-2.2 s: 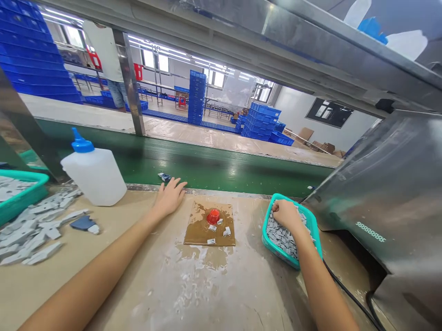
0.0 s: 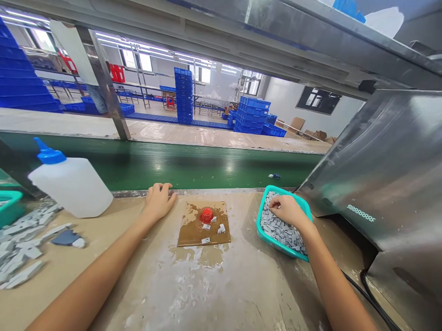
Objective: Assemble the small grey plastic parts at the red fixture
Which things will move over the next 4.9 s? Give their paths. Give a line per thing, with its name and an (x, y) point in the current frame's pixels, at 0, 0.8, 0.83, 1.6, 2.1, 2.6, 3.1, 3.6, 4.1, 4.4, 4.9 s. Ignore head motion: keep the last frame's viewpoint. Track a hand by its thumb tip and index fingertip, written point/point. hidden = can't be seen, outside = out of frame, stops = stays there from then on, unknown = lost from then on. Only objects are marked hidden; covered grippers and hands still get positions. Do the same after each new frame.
blue and grey plastic assembly: (274, 176) (274, 176) (274, 176) (237, 173) (174, 200) (187, 206) (187, 206) (191, 208) (193, 210) (191, 208) (167, 183)
small grey plastic part: hidden hidden hidden (261, 199) (210, 203) (209, 210) (208, 208) (205, 206) (202, 210) hidden hidden
left hand: (174, 193)/(171, 187) (224, 176)/(227, 165) (233, 177)/(238, 167) (235, 180)/(241, 177) (185, 201)/(189, 191) (192, 210)/(196, 203) (193, 207)/(194, 200) (198, 209)/(200, 204) (200, 209)/(201, 202) (199, 203)/(198, 195) (172, 190)/(168, 175)
right hand: (275, 209)/(270, 212) (270, 203)/(263, 201) (270, 203)/(262, 201) (264, 200)/(260, 200) (215, 205)/(211, 206) (213, 211)/(209, 216) (213, 209)/(208, 213) (208, 208)/(205, 206) (205, 212)/(201, 213) (204, 215)/(196, 209) (266, 194)/(258, 195)

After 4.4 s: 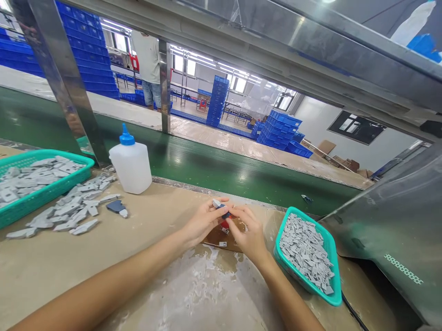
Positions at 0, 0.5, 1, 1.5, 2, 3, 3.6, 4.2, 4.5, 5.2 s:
blue and grey plastic assembly: (222, 210) (200, 180) (187, 177) (187, 177) (187, 177) hidden hidden hidden hidden hidden
blue and grey plastic assembly: (307, 199) (307, 199) (307, 199) (306, 197) (300, 184) (198, 182) (209, 195) (218, 205) (219, 206) (206, 185)
left hand: (229, 206)/(227, 199) (203, 187)/(201, 173) (220, 180)/(222, 166) (288, 199)/(288, 193) (266, 186)/(264, 180) (217, 189)/(217, 185) (221, 200)/(220, 195) (227, 214)/(228, 206) (229, 214)/(229, 205) (208, 187)/(205, 180)
right hand: (230, 219)/(225, 211) (291, 215)/(281, 214) (288, 233)/(284, 230) (295, 228)/(287, 221) (297, 223)/(291, 216) (235, 218)/(230, 218) (234, 217)/(231, 220) (233, 213)/(231, 210) (232, 214)/(229, 211) (282, 206)/(278, 194)

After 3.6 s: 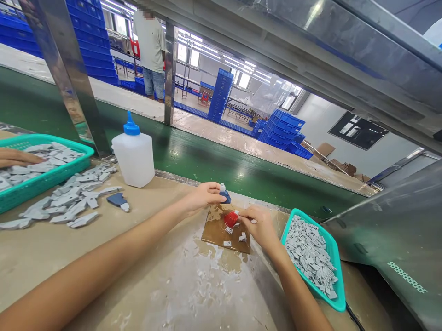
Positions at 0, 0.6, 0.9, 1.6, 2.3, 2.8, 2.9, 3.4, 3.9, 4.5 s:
blue and grey plastic assembly: (225, 195) (232, 206) (233, 207) (219, 184) (250, 178) (250, 178) (250, 178) (250, 178) (250, 178) hidden
blue and grey plastic assembly: (327, 210) (327, 210) (327, 210) (327, 210) (327, 210) (326, 209) (325, 209) (305, 209) (209, 211) (208, 209)
left hand: (229, 199)/(227, 193) (234, 214)/(235, 205) (237, 214)/(236, 205) (214, 185)/(211, 177) (252, 181)/(257, 169) (283, 201)/(284, 197) (280, 200)/(281, 195) (228, 186)/(232, 190) (221, 194)/(227, 196) (222, 197)/(225, 198)
right hand: (240, 216)/(236, 220) (239, 212)/(237, 210) (239, 214)/(236, 211) (290, 208)/(286, 196) (297, 231)/(291, 235) (302, 231)/(291, 234) (303, 234)/(292, 236) (302, 229)/(298, 234) (248, 215)/(244, 211) (241, 217)/(236, 213)

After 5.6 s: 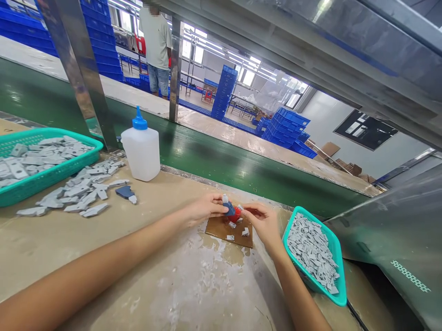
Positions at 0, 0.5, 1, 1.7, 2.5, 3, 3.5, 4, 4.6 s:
blue and grey plastic assembly: (228, 207) (229, 209) (233, 207) (218, 174) (209, 164) (209, 164) (209, 164) (209, 164) hidden
left hand: (233, 211)/(232, 204) (233, 211)/(234, 206) (235, 207)/(235, 200) (211, 178)/(215, 170) (203, 174)/(207, 175) (203, 175)/(203, 178) (207, 175)/(204, 178) stops
right hand: (242, 211)/(239, 209) (236, 215)/(234, 212) (236, 218)/(231, 208) (304, 228)/(295, 219) (296, 226)/(291, 224) (296, 226)/(293, 228) (296, 227)/(292, 228) (299, 228)/(291, 225) (300, 230)/(292, 226)

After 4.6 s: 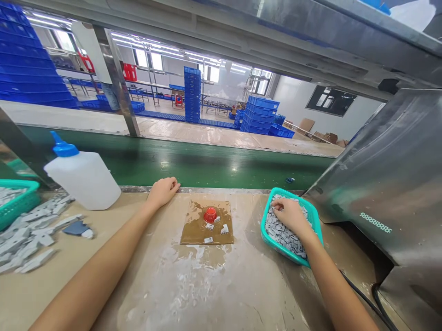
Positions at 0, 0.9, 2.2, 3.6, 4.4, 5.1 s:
blue and grey plastic assembly: (290, 179) (290, 179) (290, 179) (159, 190) (158, 196) (153, 198)
small grey plastic part: hidden hidden (272, 203) (248, 191) (217, 209) (213, 211)
left hand: (179, 184)/(175, 190) (179, 184)/(175, 190) (222, 176)/(225, 174) (180, 187)/(182, 183) (186, 193)/(187, 188) (185, 193)/(186, 192)
right hand: (279, 210)/(272, 209) (279, 205)/(269, 200) (276, 209)/(266, 206) (254, 196)/(245, 193) (221, 209)/(212, 210) (219, 212)/(213, 217)

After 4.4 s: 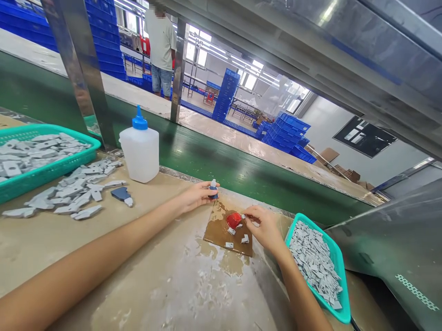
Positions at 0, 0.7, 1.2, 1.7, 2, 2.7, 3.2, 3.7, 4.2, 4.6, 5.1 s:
blue and grey plastic assembly: (213, 190) (214, 192) (220, 197) (235, 207) (236, 208) (242, 205) (220, 171) (244, 177) stops
blue and grey plastic assembly: hidden (332, 212) (332, 212) (332, 212) (332, 212) (332, 212) (332, 212) (332, 212) (369, 218) hidden hidden
left hand: (218, 191)/(219, 186) (218, 191)/(217, 190) (224, 201)/(220, 194) (234, 212)/(231, 204) (235, 215)/(231, 207) (238, 206)/(239, 197) (203, 173)/(207, 168) (257, 185)/(262, 176) (294, 202)/(297, 199) (280, 198)/(279, 196) (273, 199)/(270, 193)
right hand: (248, 218)/(238, 216) (244, 220)/(238, 223) (245, 219)/(237, 223) (247, 213)/(242, 211) (243, 217)/(237, 215) (269, 209)/(264, 199) (306, 242)/(298, 235) (304, 236)/(299, 233) (298, 234)/(297, 234) (299, 238)/(304, 242) (306, 236)/(302, 240)

